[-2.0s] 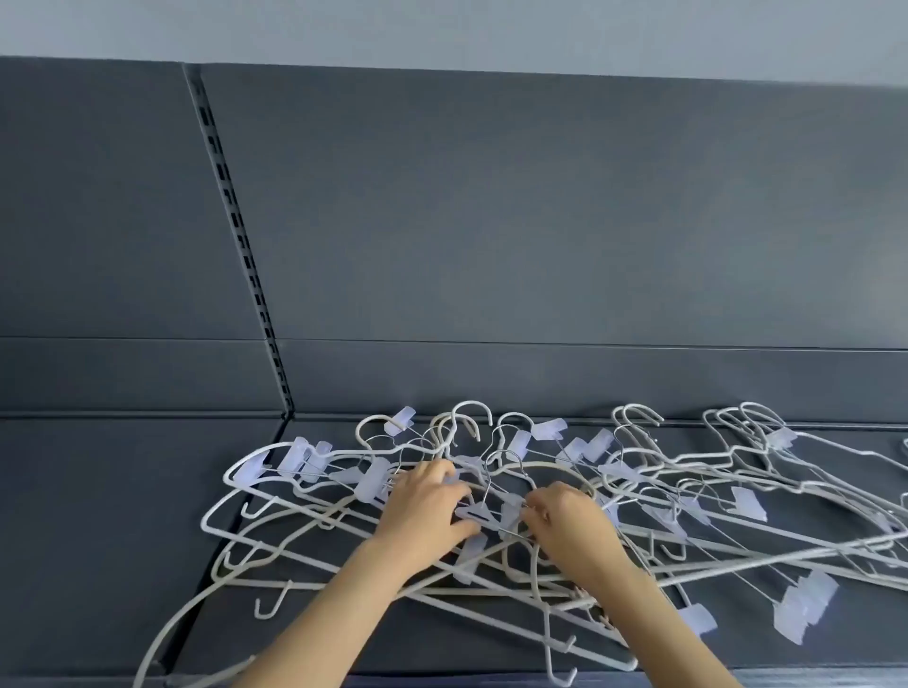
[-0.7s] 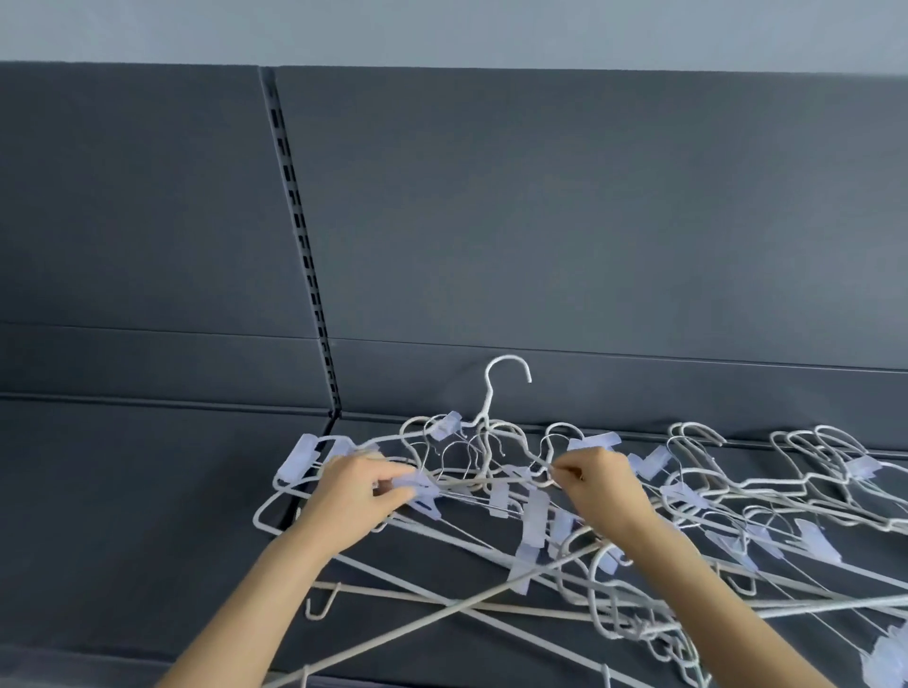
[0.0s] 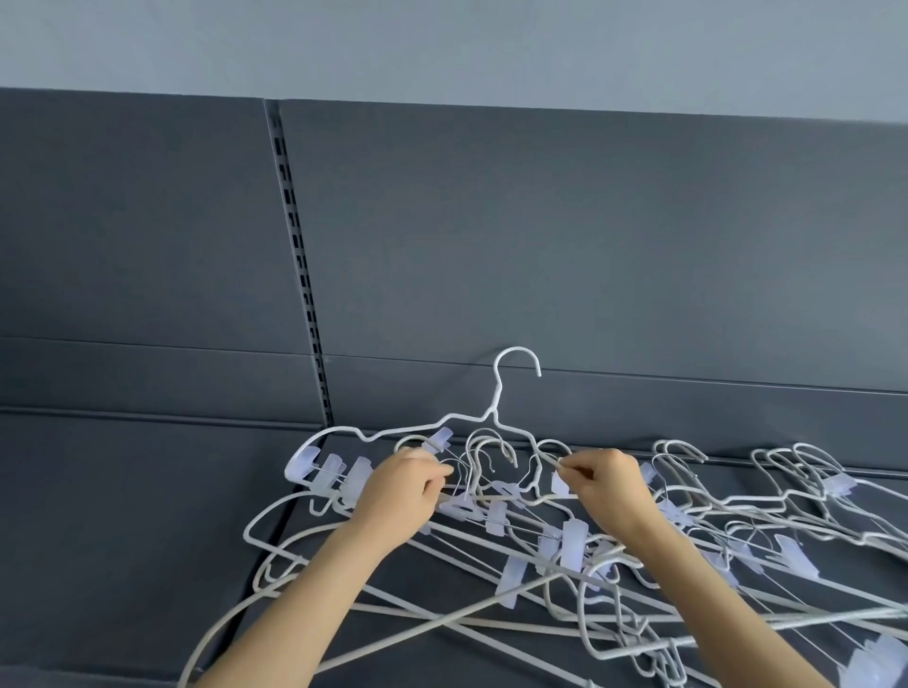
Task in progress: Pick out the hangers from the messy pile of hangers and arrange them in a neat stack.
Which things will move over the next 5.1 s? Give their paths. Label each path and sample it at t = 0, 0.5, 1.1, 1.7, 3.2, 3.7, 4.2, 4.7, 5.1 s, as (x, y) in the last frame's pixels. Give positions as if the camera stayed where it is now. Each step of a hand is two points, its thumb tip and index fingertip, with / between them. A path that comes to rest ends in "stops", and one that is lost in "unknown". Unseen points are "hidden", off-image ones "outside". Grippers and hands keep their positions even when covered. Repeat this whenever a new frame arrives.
white wire hanger: (475, 475) (490, 470) (509, 549) (504, 548) (376, 515) (354, 513) (108, 532) outside (7, 523)
left hand: (433, 469)/(445, 473) (412, 427)/(411, 401) (471, 493)/(479, 488) (467, 494)/(470, 499) (312, 477)/(323, 482) (273, 485)/(284, 491) (29, 649)/outside outside outside
right hand: (565, 465)/(585, 487) (583, 469)/(589, 494) (665, 534)/(666, 551) (767, 561)/(759, 537) (647, 487)/(647, 479) (525, 471)/(516, 470) (285, 461)/(278, 471) (177, 473)/(195, 452) (204, 480)/(222, 461)

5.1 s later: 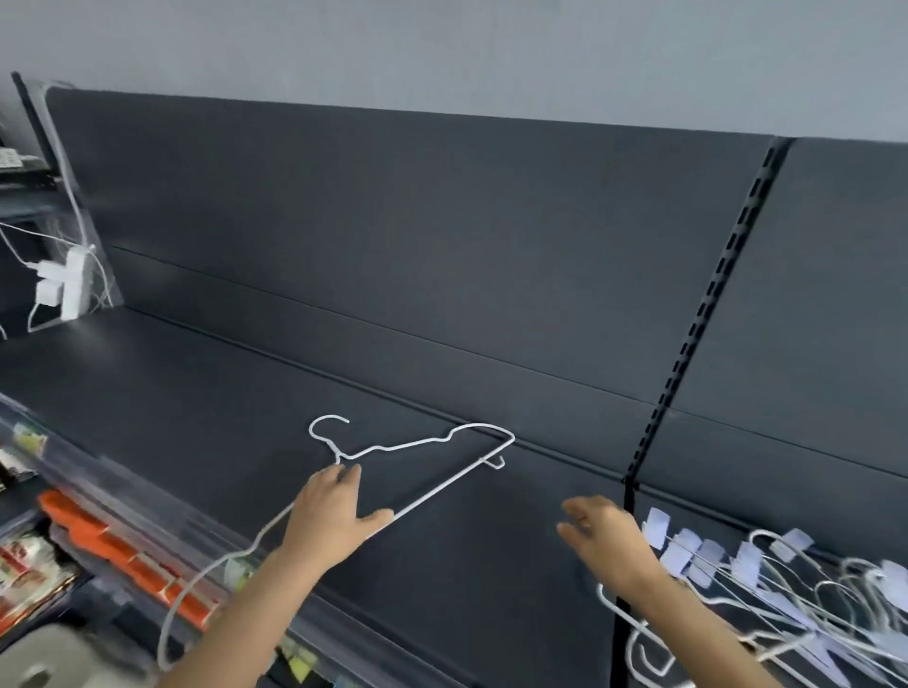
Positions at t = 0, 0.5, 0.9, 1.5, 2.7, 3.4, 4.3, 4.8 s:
beige wire hanger: hidden outside outside outside outside outside outside (880, 684)
left hand: (405, 503)/(356, 466) (613, 552)/(596, 504) (805, 631)/(786, 622) (759, 650)/(756, 667) (773, 621)/(777, 621) (772, 619)/(775, 641) (809, 593)/(798, 602) (763, 593)/(791, 602)
right hand: (560, 519)/(562, 499) (776, 619)/(771, 574) outside outside outside outside outside outside

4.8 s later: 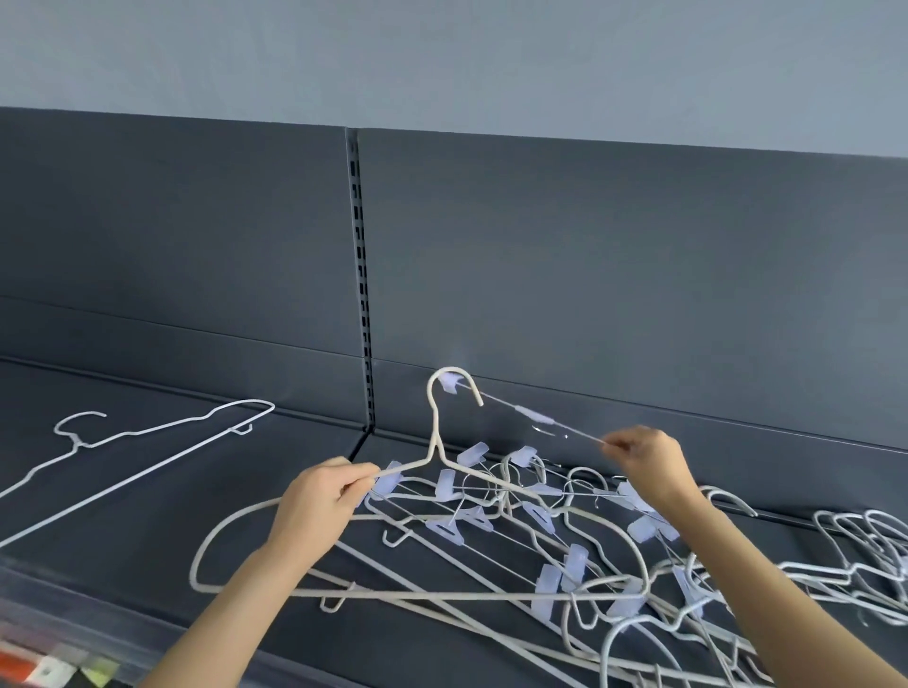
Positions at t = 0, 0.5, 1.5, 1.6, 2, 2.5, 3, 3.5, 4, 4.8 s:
beige wire hanger: (426, 522) (395, 521) outside outside outside (108, 378) stops
metal hanger with lilac clips: hidden hidden hidden hidden hidden hidden hidden (441, 531) (447, 523) (477, 455)
left hand: (366, 477)/(381, 479) (323, 473)/(337, 462) outside outside outside (38, 442)/(49, 422) (209, 462)/(223, 440) (414, 521)/(408, 531) (451, 519)/(456, 511) (456, 462)/(456, 453)
right hand: (605, 443)/(600, 448) (529, 551)/(526, 454) (94, 463)/(127, 387) (99, 452)/(135, 397) (136, 460)/(152, 440) (168, 448)/(189, 424) (297, 482)/(322, 448) (529, 559)/(539, 523) (552, 568)/(559, 540) (588, 478)/(588, 481)

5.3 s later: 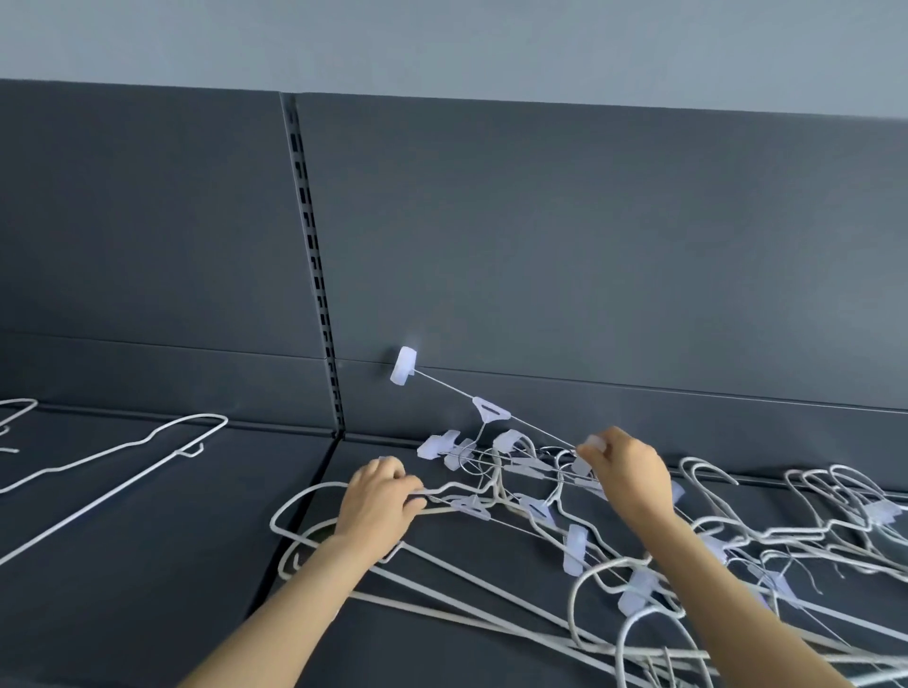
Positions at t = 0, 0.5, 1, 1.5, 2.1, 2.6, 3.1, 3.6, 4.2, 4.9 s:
white wire hanger: (468, 546) (451, 575) (455, 583) (442, 584) (433, 547) (395, 545) (369, 503) (313, 493) (56, 515) (66, 527)
metal hanger with lilac clips: (491, 410) (517, 399) (473, 451) hidden hidden hidden hidden hidden hidden hidden
bunch of clip hangers: (528, 462) (528, 462) (522, 474) (519, 434) (538, 435) (579, 411) (571, 427) (562, 470) stops
left hand: (422, 497)/(421, 487) (414, 506)/(408, 519) (418, 518)/(421, 526) (405, 522)/(414, 530) (386, 491)/(398, 493) (332, 501)/(343, 496) (302, 467)/(312, 455) (217, 483)/(234, 477) outside outside
right hand: (583, 438)/(597, 451) (607, 446)/(612, 464) (529, 503)/(526, 465) (545, 441)/(543, 442) (560, 438)/(553, 441) (606, 418)/(623, 444) (584, 432)/(586, 407) (438, 593)/(461, 461) (136, 549)/(151, 442) (150, 507)/(180, 471)

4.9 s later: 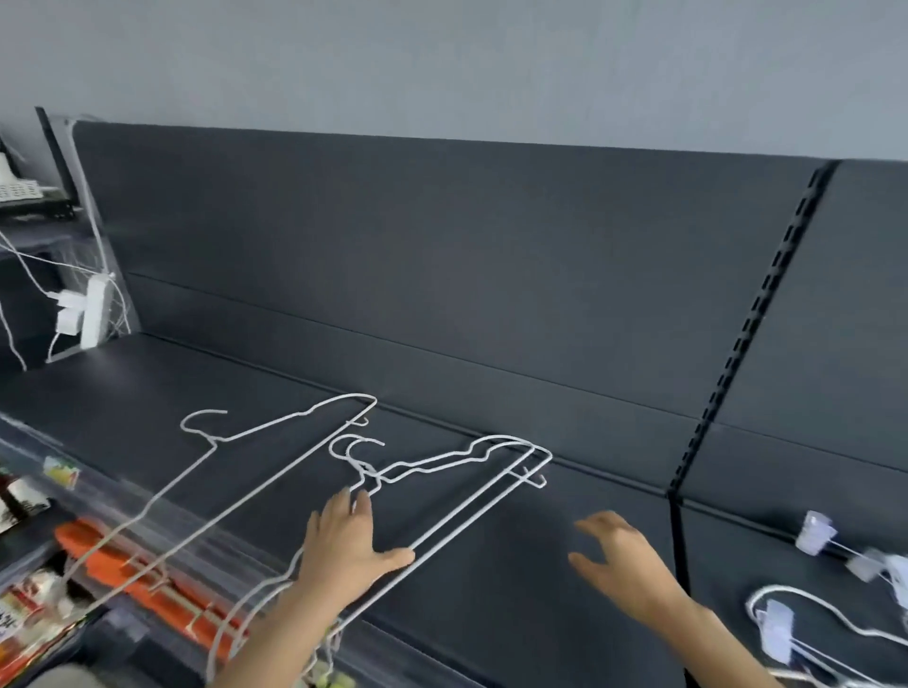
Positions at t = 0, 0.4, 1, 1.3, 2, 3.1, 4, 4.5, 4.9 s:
left hand: (419, 542)/(362, 485) (562, 557)/(536, 504) outside/(887, 660) outside/(870, 682) outside (832, 645)/(824, 665) (861, 591)/(855, 593) (813, 603)/(808, 581) (761, 605)/(766, 621)
right hand: (566, 543)/(569, 509) (725, 606)/(725, 564) outside outside outside outside outside outside outside

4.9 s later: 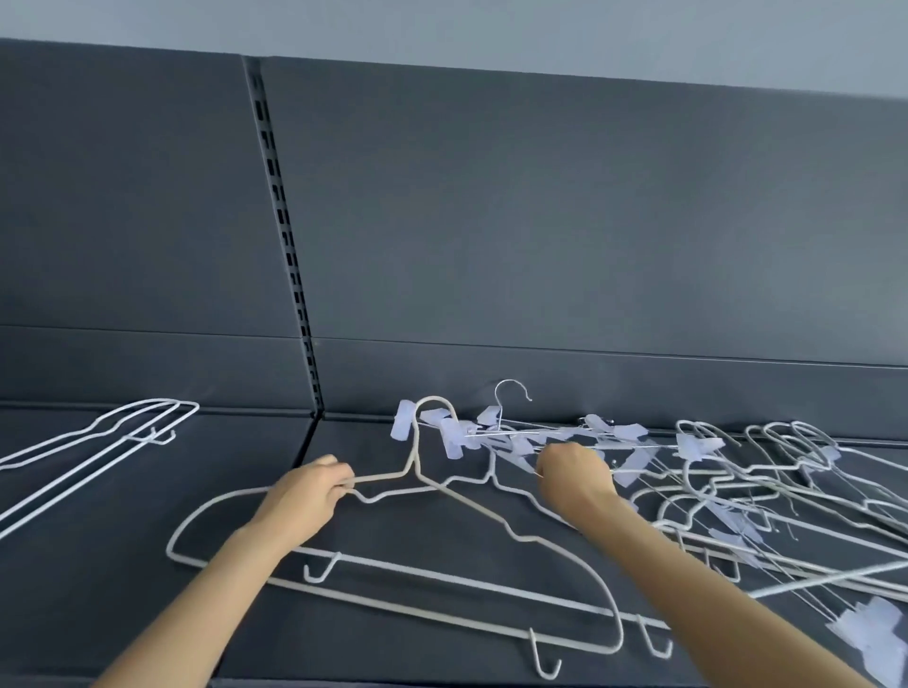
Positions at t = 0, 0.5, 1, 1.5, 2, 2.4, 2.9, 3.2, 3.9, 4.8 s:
beige wire hanger: (404, 542) (404, 549) (400, 547) (379, 546) (314, 555) (269, 516) (113, 601) outside outside outside
white wire hanger: (480, 532) (480, 532) (433, 538) (419, 532) (358, 545) (324, 497) (179, 560) outside outside outside
bunch of clip hangers: (528, 437) (528, 437) (530, 441) (547, 428) (554, 433) (528, 441) (528, 441) hidden hidden hidden
left hand: (342, 484)/(342, 495) (344, 498)/(343, 478) (390, 482)/(385, 488) (371, 469)/(362, 485) (295, 486)/(305, 489) (250, 458)/(255, 464) (69, 529)/(69, 551) outside outside outside
right hand: (572, 479)/(559, 488) (575, 463)/(559, 460) (488, 465)/(484, 429) (515, 423)/(503, 407) (526, 439)/(513, 415) (418, 481)/(430, 466) (342, 487)/(339, 489) (50, 505)/(57, 485) (43, 423)/(50, 427) outside

